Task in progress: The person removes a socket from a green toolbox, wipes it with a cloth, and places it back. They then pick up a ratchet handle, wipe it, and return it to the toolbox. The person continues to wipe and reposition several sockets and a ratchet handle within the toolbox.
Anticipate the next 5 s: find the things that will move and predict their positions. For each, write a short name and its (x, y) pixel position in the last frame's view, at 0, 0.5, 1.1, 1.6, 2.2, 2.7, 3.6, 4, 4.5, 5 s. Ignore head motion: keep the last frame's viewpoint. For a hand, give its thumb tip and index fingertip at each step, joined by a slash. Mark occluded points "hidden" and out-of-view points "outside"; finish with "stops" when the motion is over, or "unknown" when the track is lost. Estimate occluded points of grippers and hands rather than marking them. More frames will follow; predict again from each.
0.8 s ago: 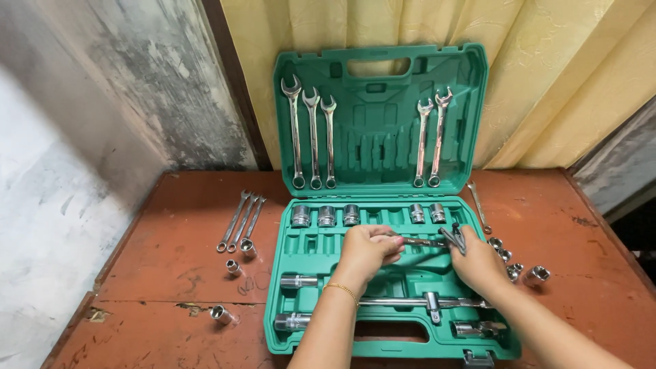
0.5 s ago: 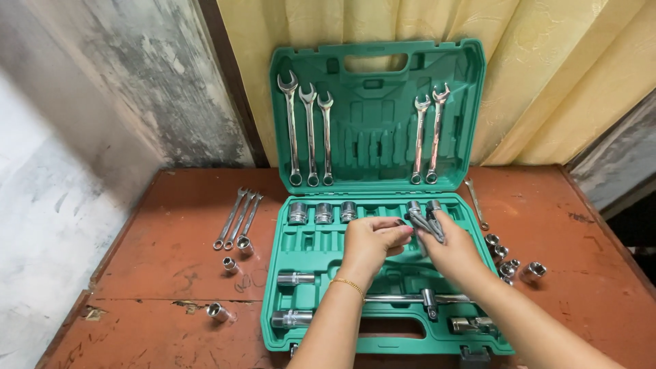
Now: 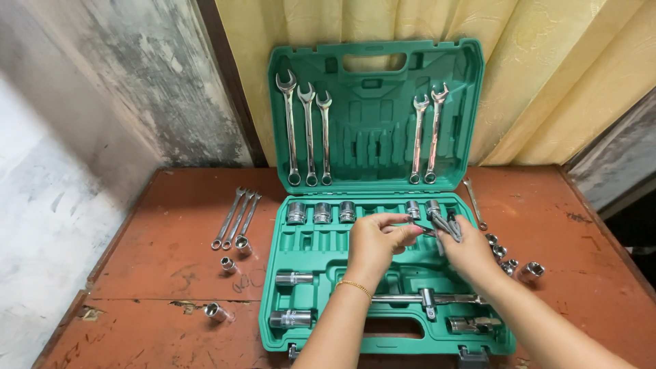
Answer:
gray cloth: (446, 229) (426, 217) (444, 223) (444, 226) (435, 223) (455, 237) (450, 243) (450, 243) (431, 228) (435, 226)
chrome combination wrench: (420, 228) (411, 220) (419, 225) (419, 224) (418, 220) (416, 234) (409, 247) (410, 245) (411, 231) (413, 231)
left hand: (420, 229)/(410, 220) (419, 224)/(408, 215) (413, 222)/(410, 212) (408, 219)/(411, 214) (414, 221)/(410, 217) (405, 225)/(396, 226) (386, 249)/(377, 233) (389, 247)/(391, 239) (404, 240)/(402, 231) (407, 238)/(401, 232)
right hand: (433, 236)/(443, 234) (422, 227)/(417, 220) (431, 230)/(438, 228) (432, 233)/(440, 230) (427, 228)/(431, 219) (446, 241)/(453, 237) (444, 252)/(450, 247) (441, 250)/(447, 244) (420, 238)/(422, 225) (423, 236)/(427, 220)

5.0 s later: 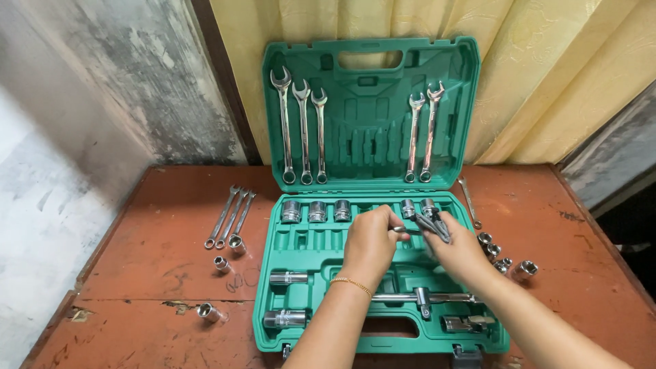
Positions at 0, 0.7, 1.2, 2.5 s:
gray cloth: (433, 227) (435, 233) (419, 230) (423, 224)
left hand: (405, 239)/(399, 233) (398, 228)/(397, 235) (396, 240)/(392, 220) (391, 229)/(396, 224)
right hand: (421, 237)/(425, 221) (424, 240)/(427, 228) (411, 240)/(413, 228) (416, 232)/(415, 232)

